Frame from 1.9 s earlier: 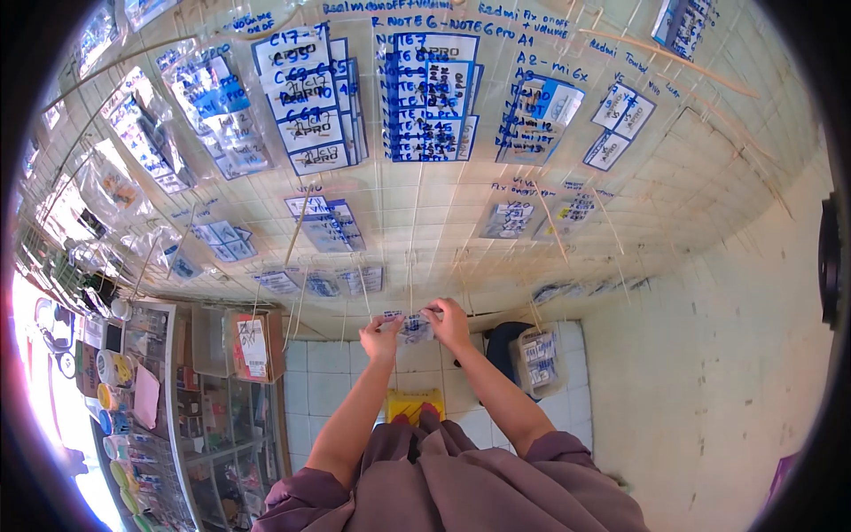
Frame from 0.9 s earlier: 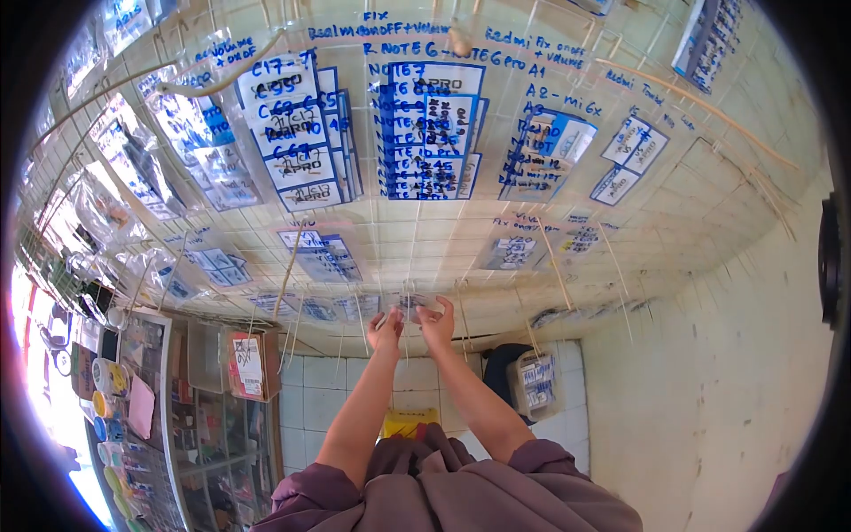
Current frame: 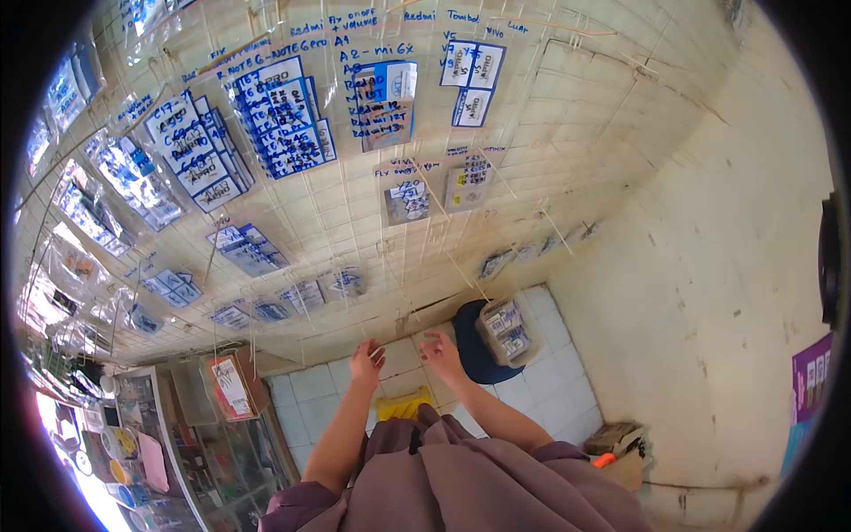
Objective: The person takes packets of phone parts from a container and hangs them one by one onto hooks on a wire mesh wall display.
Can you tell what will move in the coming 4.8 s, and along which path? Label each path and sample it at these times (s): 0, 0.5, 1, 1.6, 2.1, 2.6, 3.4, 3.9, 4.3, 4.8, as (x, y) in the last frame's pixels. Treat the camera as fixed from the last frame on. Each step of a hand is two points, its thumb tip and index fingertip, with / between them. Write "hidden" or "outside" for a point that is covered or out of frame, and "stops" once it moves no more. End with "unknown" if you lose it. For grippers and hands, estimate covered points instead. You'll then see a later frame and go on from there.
left hand: (366, 340)/(371, 339) (364, 348)/(371, 347) (379, 326)/(383, 327) (381, 371)/(380, 365) (349, 430)/(345, 424) (358, 456)/(355, 451) (402, 476)/(400, 471) (349, 489)/(345, 484) (315, 486)/(310, 481) (329, 469)/(326, 465)
right hand: (421, 344)/(424, 335) (420, 332)/(419, 325) (393, 327)/(392, 318) (394, 362)/(396, 355) (399, 424)/(399, 418) (416, 450)/(418, 444) (434, 466)/(435, 461) (371, 479)/(370, 469) (335, 477)/(333, 467) (345, 460)/(342, 454)

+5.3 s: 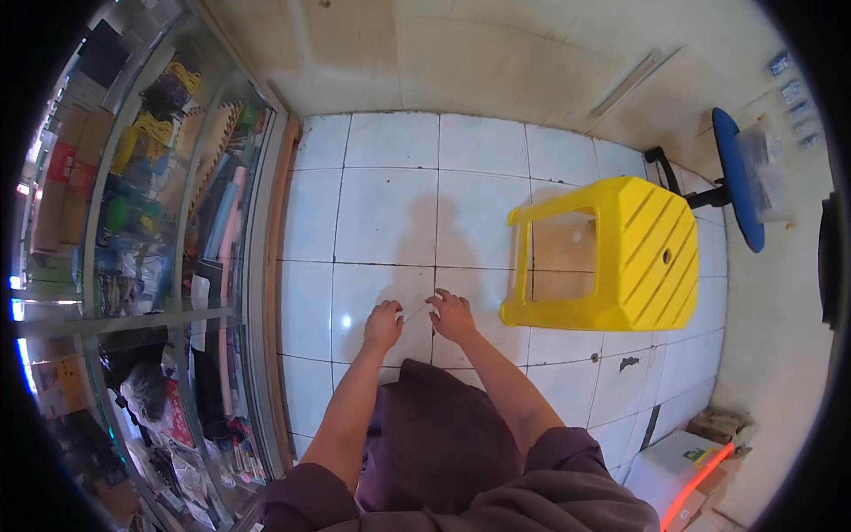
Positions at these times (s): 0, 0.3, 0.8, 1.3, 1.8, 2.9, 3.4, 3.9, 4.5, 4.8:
white metal display hook: (415, 314) (415, 314) (431, 286) (645, 306) hidden hidden hidden hidden hidden hidden
left hand: (401, 318)/(399, 309) (414, 323)/(413, 312) (410, 301)/(415, 297) (463, 289)/(474, 276) unknown
right hand: (432, 317)/(428, 299) (429, 322)/(426, 307) (433, 303)/(429, 292) (537, 279)/(532, 268) unknown

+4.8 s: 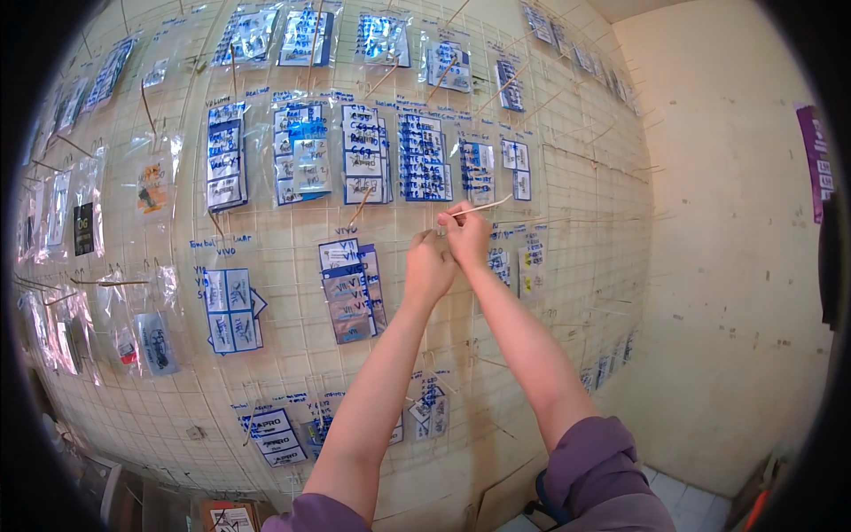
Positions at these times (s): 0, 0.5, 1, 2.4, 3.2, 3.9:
left hand: (442, 252)/(432, 233) (445, 254)/(434, 236) (477, 310)/(472, 286) outside outside outside
right hand: (444, 216)/(446, 217) (439, 219)/(443, 219) (496, 297)/(503, 279) outside outside outside

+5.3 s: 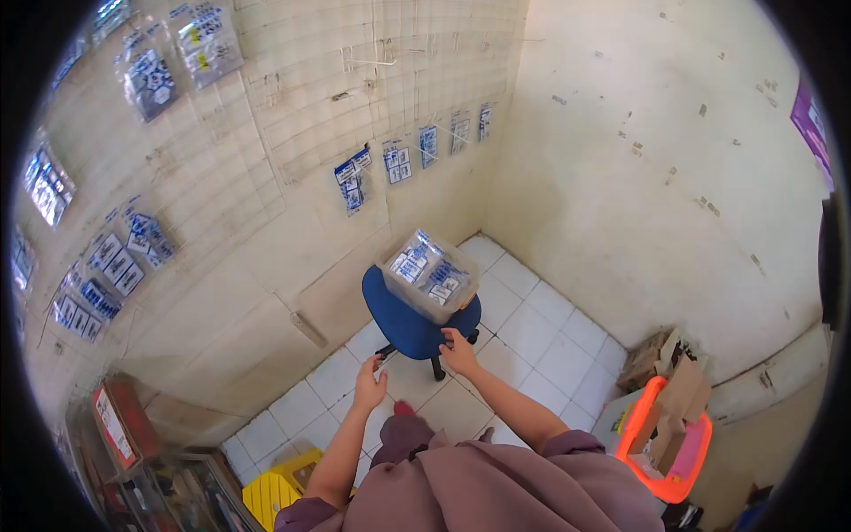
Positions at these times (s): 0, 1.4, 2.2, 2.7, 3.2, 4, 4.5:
clear parts packet labelled Samsung A02: (423, 263) (415, 244) (386, 245) (297, 302) (147, 358) (46, 152) hidden
left hand: (385, 372)/(379, 355) (405, 257)/(400, 245) (380, 261)/(375, 258) (292, 321)/(265, 315) (165, 351)/(148, 329) unknown
right hand: (439, 347)/(442, 329) (420, 270)/(434, 269) (404, 258)/(407, 251) (327, 305)/(325, 296) (185, 338)/(174, 287) unknown

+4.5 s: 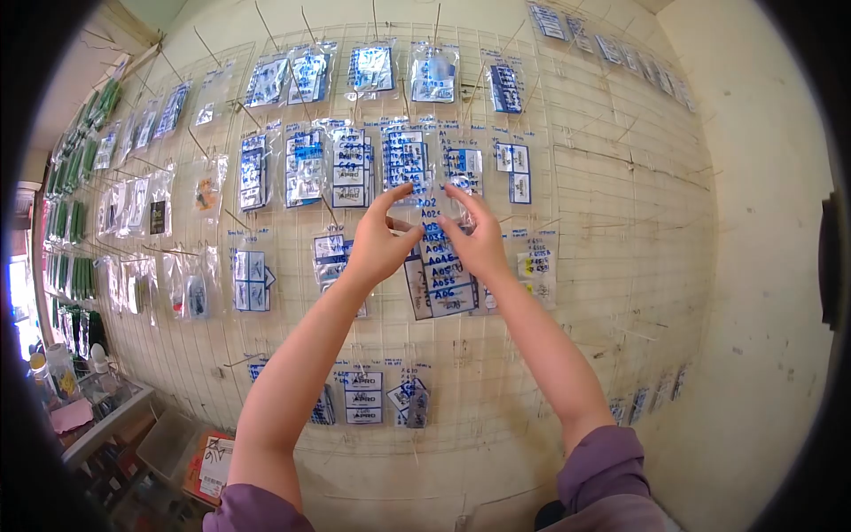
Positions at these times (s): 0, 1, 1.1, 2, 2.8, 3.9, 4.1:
clear parts packet labelled Samsung A02: (437, 261) (431, 268) (430, 269) (421, 277) stops
left hand: (421, 232)/(409, 188) (426, 260)/(405, 212) (425, 264)/(405, 215) (423, 311)/(417, 279) (536, 487)/(537, 459) (600, 497)/(601, 487) (599, 495)/(597, 483)
right hand: (440, 220)/(447, 187) (433, 242)/(438, 212) (431, 248)/(437, 216) (437, 310)/(438, 278) (547, 507)/(556, 481) (606, 514)/(611, 508) (605, 512)/(608, 512)

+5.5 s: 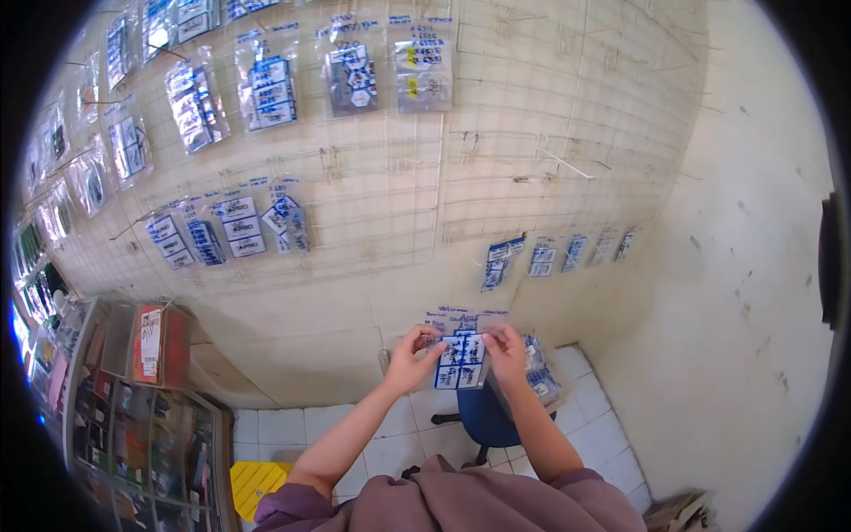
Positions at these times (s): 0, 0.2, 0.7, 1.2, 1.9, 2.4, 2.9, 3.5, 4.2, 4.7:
clear parts packet labelled Samsung A10S: (460, 354) (417, 358) (359, 342) (354, 297) (322, 288) (326, 282) (325, 257) (330, 235) (331, 225) (329, 221)
left hand: (443, 346)/(439, 337) (400, 345)/(400, 338) (332, 319)/(333, 318) (321, 271)/(325, 272) (292, 264)/(296, 266) (295, 264)/(294, 269) (290, 223)/(294, 243) (303, 199)/(303, 214) (311, 186)/(311, 202) (315, 182)/(317, 195)
right hand: (483, 337)/(484, 330) (440, 339)/(445, 325) (385, 373)/(388, 359) (394, 322)/(395, 314) (342, 274)/(349, 259) (328, 242)/(336, 234) (340, 209)/(331, 178) (346, 202)/(341, 171) (348, 199)/(342, 172) (347, 190)/(342, 170)

